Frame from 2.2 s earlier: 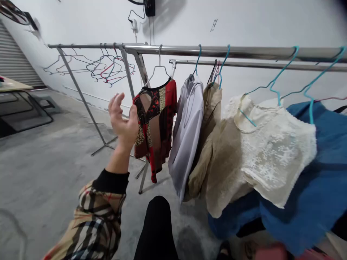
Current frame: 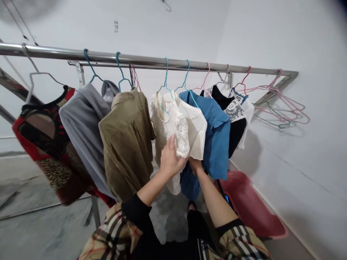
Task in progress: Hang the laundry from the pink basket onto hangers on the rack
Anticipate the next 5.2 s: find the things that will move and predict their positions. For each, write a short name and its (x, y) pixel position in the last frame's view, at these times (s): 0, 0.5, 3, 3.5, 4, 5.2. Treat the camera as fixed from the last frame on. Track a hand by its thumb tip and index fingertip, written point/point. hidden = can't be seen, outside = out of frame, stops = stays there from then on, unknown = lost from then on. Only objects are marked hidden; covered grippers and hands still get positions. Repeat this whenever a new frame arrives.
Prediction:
red patterned top: (49, 152) (49, 152) (280, 180) (264, 185) hidden hidden
light gray hoodie: (87, 137) (87, 137) (87, 137) (87, 137) (87, 137) (98, 155)
cream lace top: (169, 134) (163, 138) stops
plain white top: (195, 130) (193, 137) (180, 133) stops
left hand: (186, 156)/(173, 135) (142, 153)/(143, 140) unknown
right hand: (187, 153)/(189, 149) (190, 161)/(191, 161) (302, 165)/(293, 159) (283, 175)/(281, 175) (199, 182)/(190, 180) (85, 129)/(97, 128)

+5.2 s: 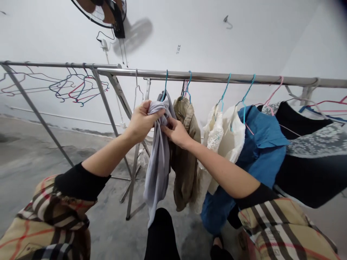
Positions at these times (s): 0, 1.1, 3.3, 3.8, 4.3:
light gray hoodie: (158, 148) (161, 151) outside outside outside
olive shirt: (185, 155) (185, 155) hidden hidden (192, 151)
left hand: (165, 110)/(159, 111) (164, 121)/(159, 124) unknown
right hand: (158, 126)/(164, 127) (164, 126)/(167, 129) outside unknown

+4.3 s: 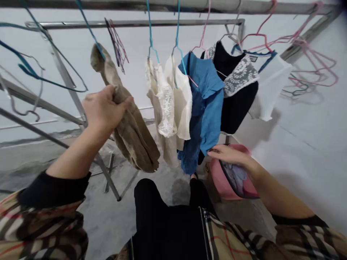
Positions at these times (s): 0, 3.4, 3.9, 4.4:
olive shirt: (127, 126) (241, 173) stops
cream lace top: (164, 112) (177, 177) (234, 164) (271, 155)
teal hanger: (97, 42) (106, 63) stops
left hand: (130, 100)/(117, 101) (187, 156)/(191, 151) (211, 102)/(191, 73) (196, 101)/(186, 102)
right hand: (208, 155)/(206, 154) (172, 164)/(167, 149) unknown

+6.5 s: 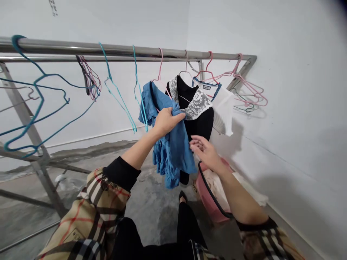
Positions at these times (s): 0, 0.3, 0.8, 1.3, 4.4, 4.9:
blue dress: hidden (163, 144) (152, 160) (157, 154) hidden (228, 196)
black dress with lace collar: (194, 116) (194, 116) (194, 116) (194, 116) (194, 116) (185, 123)
right hand: (192, 146)/(191, 139) (170, 128)/(175, 128) (163, 128)/(161, 128) (170, 147)/(172, 141) unknown

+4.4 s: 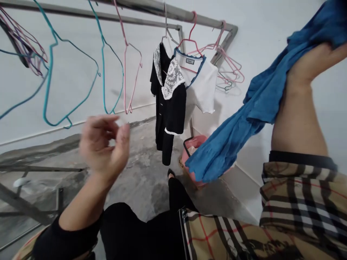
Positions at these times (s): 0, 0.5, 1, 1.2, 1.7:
black dress with lace collar: (169, 101) (171, 101) (172, 107) (171, 109) (168, 119)
left hand: (129, 126)/(118, 117) (183, 106)/(166, 84) (190, 79)/(179, 79) (182, 62)/(171, 70) (172, 55)/(168, 63)

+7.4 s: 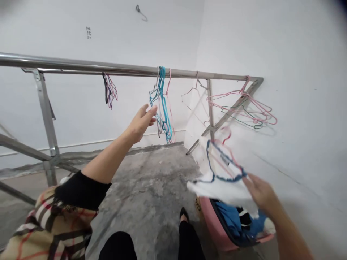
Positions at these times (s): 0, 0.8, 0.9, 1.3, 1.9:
white top with blue trim: (225, 181) (158, 234) (154, 240) (147, 251) (146, 241)
coral red hanger: (225, 150) (160, 206) (162, 212) (163, 230) (170, 199)
left hand: (154, 106)/(149, 104) (110, 224)/(117, 210) (108, 228)/(116, 214) (115, 227)/(124, 215) (131, 219)/(135, 212)
right hand: (242, 177)/(239, 177) (188, 232)/(185, 233) (181, 232)/(179, 227) (165, 225)/(162, 236) (190, 209)/(189, 219)

